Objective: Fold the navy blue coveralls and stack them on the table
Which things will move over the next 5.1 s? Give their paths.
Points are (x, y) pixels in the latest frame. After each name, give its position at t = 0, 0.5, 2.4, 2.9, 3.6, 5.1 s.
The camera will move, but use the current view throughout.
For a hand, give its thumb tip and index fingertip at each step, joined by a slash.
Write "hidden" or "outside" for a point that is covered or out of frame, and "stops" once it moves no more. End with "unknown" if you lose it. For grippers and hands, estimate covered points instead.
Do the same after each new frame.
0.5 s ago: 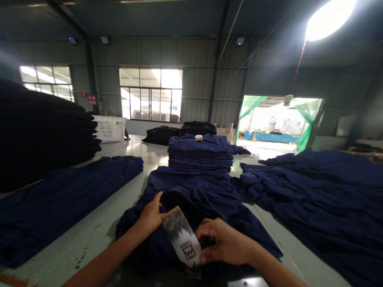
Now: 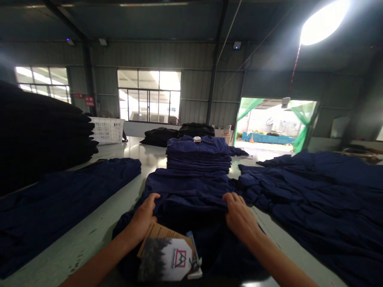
navy blue coveralls: (191, 223) (195, 228) (186, 225) (180, 220) (176, 222) (173, 215)
bunch of paper hang tags: (166, 257) (166, 257) (166, 257) hidden hidden (161, 182)
left hand: (151, 219)/(162, 201) (145, 231)/(159, 231) (155, 207)/(156, 206) (145, 207)/(149, 204) (142, 193)/(143, 198) (158, 190)/(157, 189)
right hand: (232, 212)/(221, 204) (257, 238)/(235, 235) (225, 201)/(219, 203) (215, 201)/(207, 200) (208, 192)/(205, 195) (178, 197)/(175, 186)

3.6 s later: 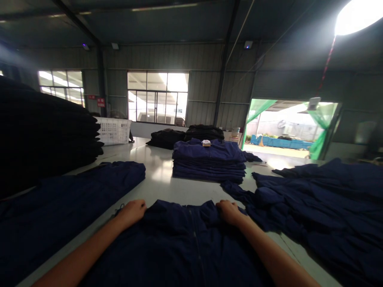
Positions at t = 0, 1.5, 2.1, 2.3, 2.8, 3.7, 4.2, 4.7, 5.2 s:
navy blue coveralls: (183, 246) (179, 235) (181, 232) (182, 232) (181, 233) (185, 227) (186, 225) (186, 224) (183, 223)
bunch of paper hang tags: hidden (167, 196) (185, 195) (181, 199) (180, 205) (187, 220) (189, 218) (190, 212) (189, 208)
left hand: (144, 207)/(145, 211) (163, 201)/(161, 200) (191, 203)/(191, 202) (172, 194)/(176, 190) (174, 200)/(177, 194) (183, 202)/(182, 211) (186, 206)/(187, 201) (181, 206)/(181, 205) (180, 190)/(178, 195)
right hand: (221, 208)/(217, 211) (186, 213)/(182, 199) (192, 205)/(186, 198) (192, 205)/(184, 203) (195, 205)/(187, 204) (191, 208)/(193, 213) (193, 201)/(187, 199) (191, 197)/(189, 194) (192, 192)/(194, 196)

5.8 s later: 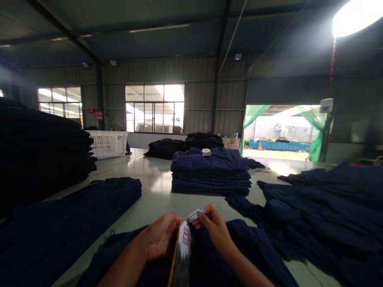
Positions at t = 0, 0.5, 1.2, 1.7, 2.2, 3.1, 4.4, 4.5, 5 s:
navy blue coveralls: (197, 259) (195, 259) (192, 261) (196, 263) (194, 266) (196, 268) outside outside outside
bunch of paper hang tags: (181, 254) (176, 246) (179, 258) (171, 282) stops
left hand: (184, 222)/(189, 232) (173, 233)/(180, 215) (181, 231)/(186, 220) (180, 235)/(187, 233) (181, 249)/(185, 246) (184, 236)/(187, 230) (146, 245)/(149, 227) (129, 274)/(131, 249) outside
right hand: (198, 211)/(202, 216) (197, 214)/(200, 216) (199, 245)/(185, 239) (204, 241)/(198, 242) (209, 251)/(202, 263) (203, 247)/(194, 254) (201, 236)/(201, 222) (198, 242)/(198, 226) (211, 269)/(197, 252)

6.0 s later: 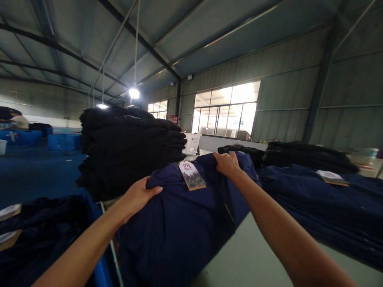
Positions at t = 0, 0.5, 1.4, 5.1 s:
navy blue coveralls: (189, 215) (182, 224) (180, 230) (179, 215)
left hand: (162, 187)/(162, 180) (156, 205)/(151, 197) (149, 200)/(137, 193) (170, 270)/(185, 229)
right hand: (219, 163)/(215, 159) (183, 183)/(181, 177) (190, 196)/(189, 188) (199, 214)/(202, 201)

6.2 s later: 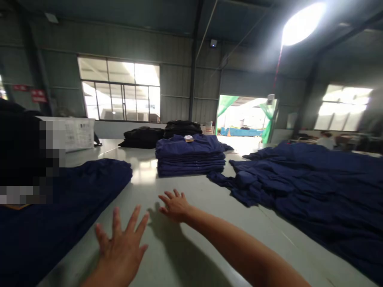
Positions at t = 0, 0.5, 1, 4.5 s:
navy blue coveralls: (281, 203) (281, 203) (295, 205) (199, 210)
left hand: (135, 244)/(145, 216) (229, 211)/(229, 199) (247, 200)/(245, 187) (183, 200)/(172, 195)
right hand: (159, 210)/(159, 196) (236, 195)/(231, 185) (263, 190)/(262, 180) unknown

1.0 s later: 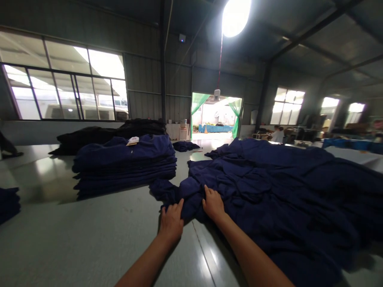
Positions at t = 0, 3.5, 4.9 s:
navy blue coveralls: (239, 207) (127, 240) (82, 273)
left hand: (180, 219)/(183, 200) (82, 240)/(74, 232) unknown

